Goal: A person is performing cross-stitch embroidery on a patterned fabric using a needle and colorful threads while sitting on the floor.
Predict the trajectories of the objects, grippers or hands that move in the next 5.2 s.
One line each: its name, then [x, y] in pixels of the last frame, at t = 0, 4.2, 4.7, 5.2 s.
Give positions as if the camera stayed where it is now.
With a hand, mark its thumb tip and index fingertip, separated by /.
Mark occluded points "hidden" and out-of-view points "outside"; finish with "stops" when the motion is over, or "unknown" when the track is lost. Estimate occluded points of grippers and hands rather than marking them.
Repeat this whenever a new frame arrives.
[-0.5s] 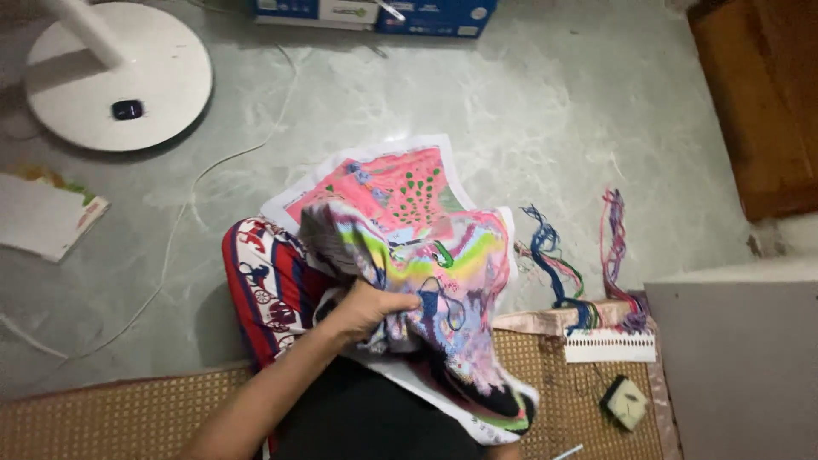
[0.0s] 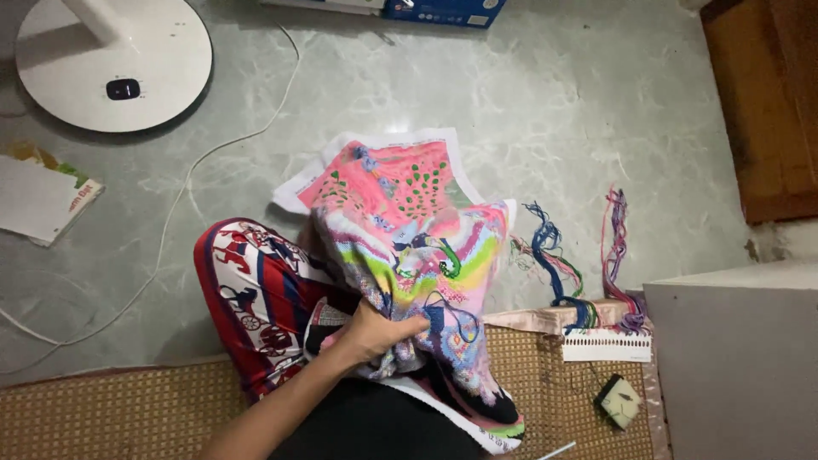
left hand: [428, 331]/[410, 292] [419, 312]/[425, 296] [420, 323]/[423, 297] [428, 331]/[429, 300]

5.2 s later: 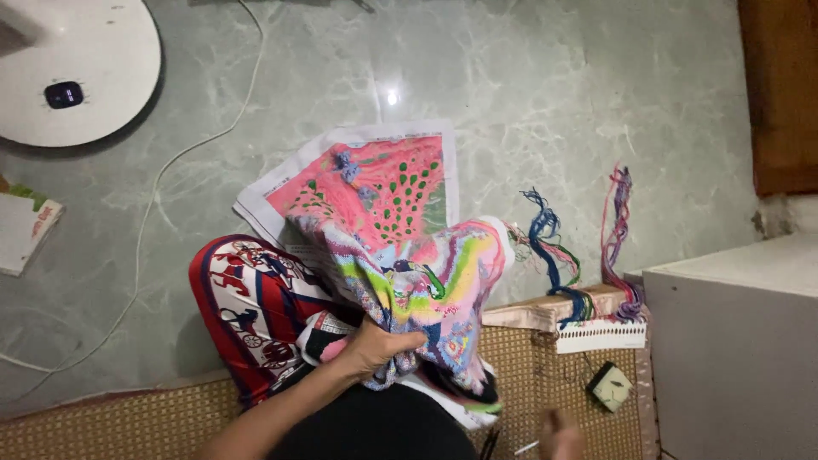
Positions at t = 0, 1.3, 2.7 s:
right hand: [553, 404]/[556, 412] [483, 343]/[484, 343] [439, 347]/[435, 333]

